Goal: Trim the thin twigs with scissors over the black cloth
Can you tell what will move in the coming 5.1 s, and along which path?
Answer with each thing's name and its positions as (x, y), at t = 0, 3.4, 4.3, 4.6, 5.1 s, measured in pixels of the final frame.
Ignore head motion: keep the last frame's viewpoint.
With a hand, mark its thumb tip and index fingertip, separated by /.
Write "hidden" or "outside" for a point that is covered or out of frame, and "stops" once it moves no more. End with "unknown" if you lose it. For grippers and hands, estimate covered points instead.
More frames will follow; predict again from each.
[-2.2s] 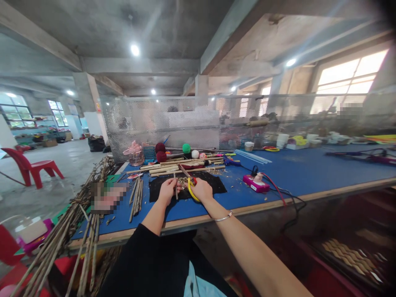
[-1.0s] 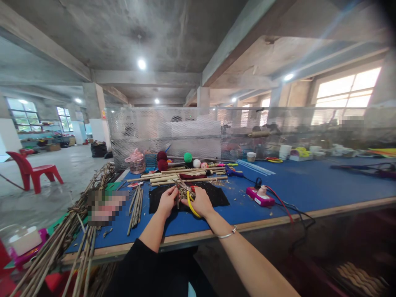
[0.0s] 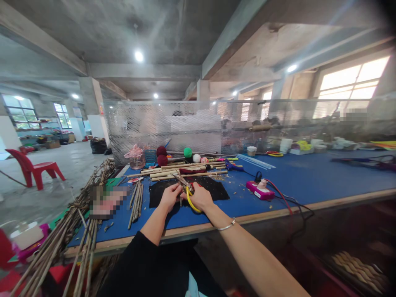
left hand: (184, 187)/(185, 185) (175, 180)/(178, 182) (178, 181)/(180, 183) (178, 181)/(180, 182) (181, 185)/(183, 184)
right hand: (183, 196)/(192, 191) (186, 188)/(188, 179) (180, 195)/(185, 183) stops

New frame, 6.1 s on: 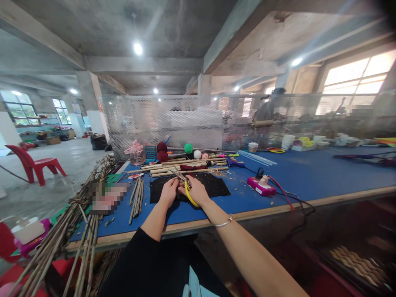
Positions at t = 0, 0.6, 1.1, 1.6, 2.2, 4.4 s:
short thin twig: (179, 183) (179, 185) (180, 186) (179, 185) (178, 185) (157, 183)
left hand: (180, 179)/(182, 178) (181, 179)/(183, 180) (182, 181)/(183, 181) (183, 181)/(184, 181) (182, 181)/(183, 180) (161, 182)/(162, 181)
right hand: (181, 189)/(186, 177) (181, 187)/(185, 181) (181, 187)/(188, 185) (181, 190)/(187, 177) (180, 189)/(186, 184) (184, 176)/(186, 183)

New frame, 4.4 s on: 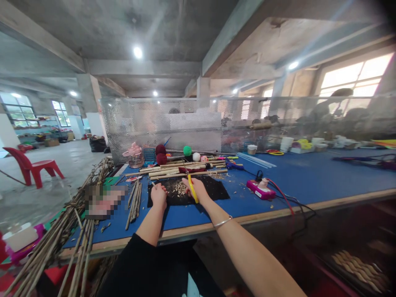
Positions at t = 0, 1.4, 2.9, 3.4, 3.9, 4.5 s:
scissors with yellow and red handles: (190, 181) (184, 169) hidden (199, 178) (195, 180) (188, 186)
short thin twig: (155, 186) (152, 187) (149, 186) (161, 180) (174, 179) (180, 185)
left hand: (159, 184)/(160, 184) (156, 184)/(159, 184) (153, 182)/(156, 184) (165, 180)/(165, 180) (176, 177)/(177, 179) (183, 182)/(181, 180)
right hand: (182, 178)/(185, 186) (176, 167)/(181, 176) unknown

